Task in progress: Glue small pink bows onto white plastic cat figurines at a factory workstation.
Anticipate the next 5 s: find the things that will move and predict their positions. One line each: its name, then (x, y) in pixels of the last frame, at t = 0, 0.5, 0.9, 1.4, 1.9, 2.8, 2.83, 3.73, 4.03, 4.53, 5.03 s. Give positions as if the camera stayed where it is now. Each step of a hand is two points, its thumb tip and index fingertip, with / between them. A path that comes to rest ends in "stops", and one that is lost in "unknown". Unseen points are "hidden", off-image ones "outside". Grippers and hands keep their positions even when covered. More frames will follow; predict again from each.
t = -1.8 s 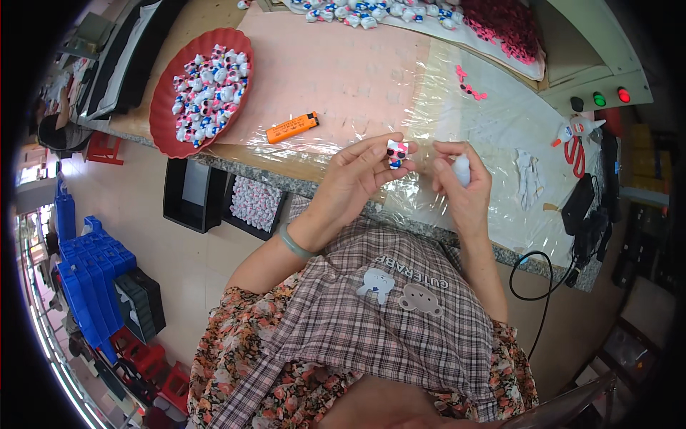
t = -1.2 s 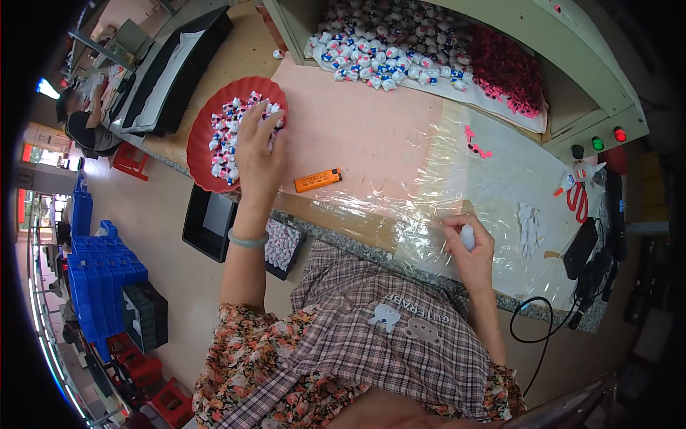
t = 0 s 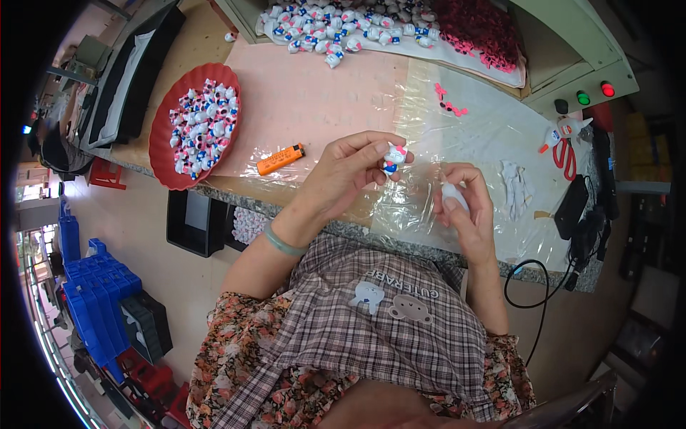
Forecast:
translucent white glue bottle: (453, 198) (482, 186) (477, 206) (470, 212) (466, 214) (462, 216) (462, 216) (467, 210) (465, 213) (463, 212) (489, 176)
white cat figurine: (393, 159) (406, 186) (403, 189) (403, 192) (402, 198) (399, 193) (399, 194) (402, 194) (399, 191) (401, 193) (392, 183)
left hand: (384, 144)/(402, 141) (398, 194)/(410, 167) (397, 197)/(409, 174) (398, 199)/(410, 177) (401, 201)/(409, 184) (398, 199)/(404, 180) (398, 199)/(404, 179) (397, 195)/(409, 179) (392, 193)/(404, 176) (396, 195)/(408, 177) (388, 188)/(396, 170)
right hand: (444, 201)/(449, 183) (469, 188)/(484, 162) (479, 213)/(494, 173) (468, 221)/(486, 180) (460, 220)/(482, 184) (447, 224)/(476, 192) (447, 224)/(475, 192) (464, 217)/(482, 183) (461, 215)/(481, 186) (451, 214)/(473, 187) (472, 178)/(493, 158)

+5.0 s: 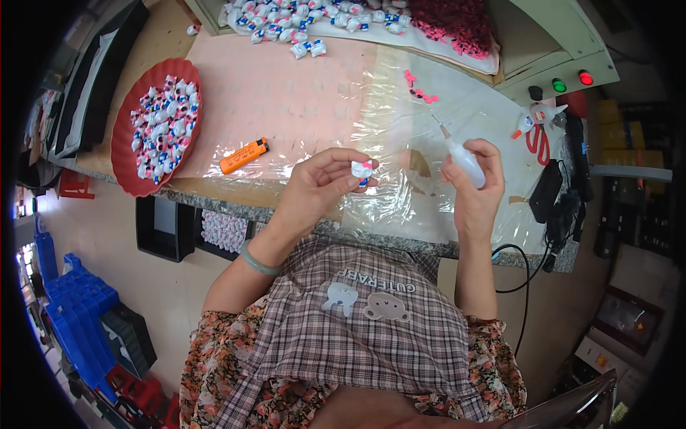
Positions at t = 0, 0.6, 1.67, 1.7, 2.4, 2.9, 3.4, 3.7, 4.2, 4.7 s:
translucent white glue bottle: (465, 162) (456, 106) (437, 160) (435, 163) (414, 180) (407, 190) (397, 188) (398, 191) stops
pink bow-shaped piece with dark lenses: (431, 100) (431, 100) (406, 159) (404, 162) (378, 182) (378, 185) (372, 181) (369, 181) stops
left hand: (359, 179)/(366, 159) (361, 179)/(368, 160) (362, 178)/(369, 157) (363, 179)/(369, 158) (370, 188)/(374, 166) (370, 190)/(375, 174) (364, 188)/(369, 170) (360, 187)/(365, 167) (363, 191)/(368, 174) (358, 188)/(363, 170)
right hand: (448, 164)/(469, 143) (444, 104)/(448, 97) (416, 154)/(412, 152) (413, 158)/(410, 155) (387, 183)/(388, 180) (381, 188)/(395, 181) (374, 186)/(387, 175) (373, 184)/(384, 173) (374, 187)/(382, 178) (374, 185)/(384, 180)

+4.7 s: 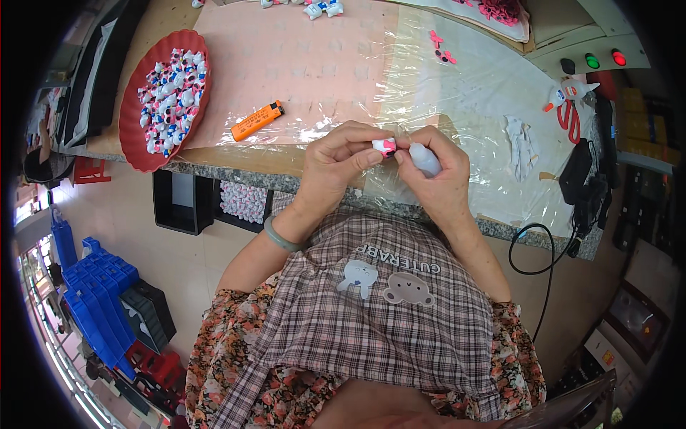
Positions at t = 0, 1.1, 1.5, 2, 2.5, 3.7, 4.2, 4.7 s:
translucent white glue bottle: (424, 160) (430, 155) (448, 160) (445, 158) (453, 162) (466, 120) (471, 144) (466, 150)
white cat figurine: (383, 147) (387, 148) (286, 115) hidden hidden hidden hidden hidden
white cat figurine: (313, 11) (313, 11) (313, 11) (313, 11) (319, 13) (358, 138) (374, 145) (376, 147)
left hand: (379, 154)/(386, 134) (384, 159)/(392, 131) (285, 121)/(282, 102) (273, 43)/(276, 21) (324, 22)/(327, 12) (357, 145)/(374, 117) (373, 157)/(384, 127) (375, 158)/(385, 129)
right hand: (397, 151)/(408, 145) (401, 151)/(404, 145) (422, 155)/(421, 151) (419, 153)/(422, 148) (428, 157)/(428, 149) (481, 114)/(467, 96) (477, 147)/(477, 106) (466, 153)/(473, 119)

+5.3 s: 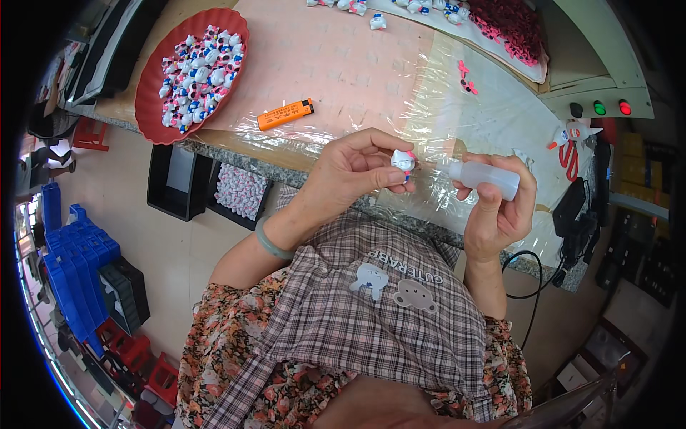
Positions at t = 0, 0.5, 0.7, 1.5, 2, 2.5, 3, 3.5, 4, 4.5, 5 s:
translucent white glue bottle: (488, 178) (484, 180) (484, 179) (485, 176) (488, 181) (480, 183) (507, 161) (501, 113) (479, 95) (484, 105) (478, 129)
white cat figurine: (403, 164) (401, 160) (401, 160) (404, 162) (403, 161) (403, 161) (399, 152) (400, 151) (401, 145) (399, 157) (396, 148)
pink bow-shaped piece with dark lenses: (466, 86) (466, 86) (466, 86) (466, 86) (466, 86) (466, 86) (466, 86) (466, 86) (467, 82) (468, 95) (443, 121)
left hand: (399, 171)/(409, 149) (400, 169)/(407, 145) (400, 169)/(407, 146) (400, 168)/(412, 146) (396, 165)/(411, 145) (398, 164)/(413, 141) (392, 158)/(405, 136) (392, 158)/(402, 136) (393, 154)/(403, 133) (403, 161)/(414, 141) (399, 153)/(411, 131)

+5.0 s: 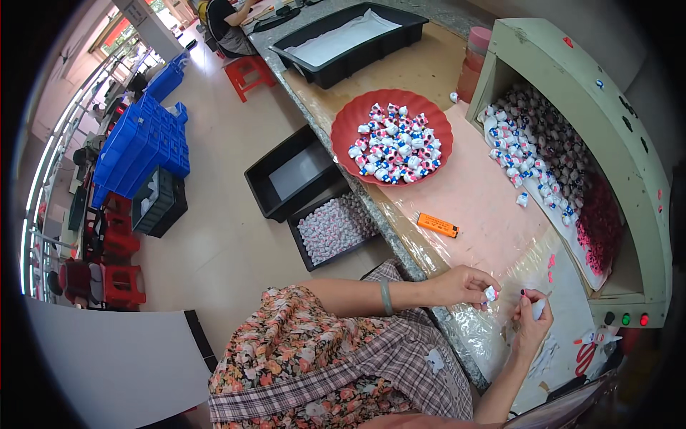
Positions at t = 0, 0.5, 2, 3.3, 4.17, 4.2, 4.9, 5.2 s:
translucent white glue bottle: (538, 308) (526, 327) (496, 320) (501, 314) (511, 319) stops
white cat figurine: (490, 295) (491, 300) (482, 301) (484, 294) (438, 178) (428, 166) hidden hidden
pink bow-shaped piece with dark lenses: (523, 293) (509, 314) (491, 304) (493, 299) hidden hidden hidden hidden
left hand: (485, 299)/(499, 289) (485, 305)/(499, 295) (479, 306)/(490, 298) (479, 298)/(491, 287) (434, 188)/(442, 174) (427, 180)/(437, 167) (442, 156)/(455, 146) (511, 204)/(523, 202)
right hand: (525, 296)/(526, 296) (509, 316)/(513, 314) (480, 307)/(489, 306) (486, 301)/(491, 298) (499, 307)/(501, 302) stops

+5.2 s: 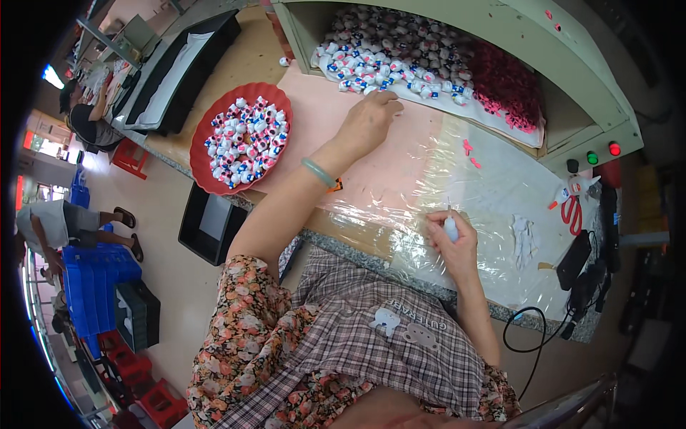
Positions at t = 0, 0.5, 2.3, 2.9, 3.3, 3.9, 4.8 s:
translucent white glue bottle: (451, 228) (452, 229) (474, 245) (474, 246) (471, 247) (477, 243) (471, 248)
white cat figurine: (394, 105) (413, 167) (418, 232) (416, 232) stops
left hand: (388, 118)/(399, 109) (408, 158)/(417, 153) (415, 238)/(424, 219) (413, 238)/(421, 219) (413, 237)/(419, 218) (413, 232)/(423, 216) (411, 228)/(422, 213)
right hand: (430, 224)/(431, 218) (446, 228)/(453, 212) (471, 249)/(487, 222) (470, 252)/(488, 226) (467, 251)/(483, 227) (477, 247)/(491, 222) (460, 250)/(481, 229)

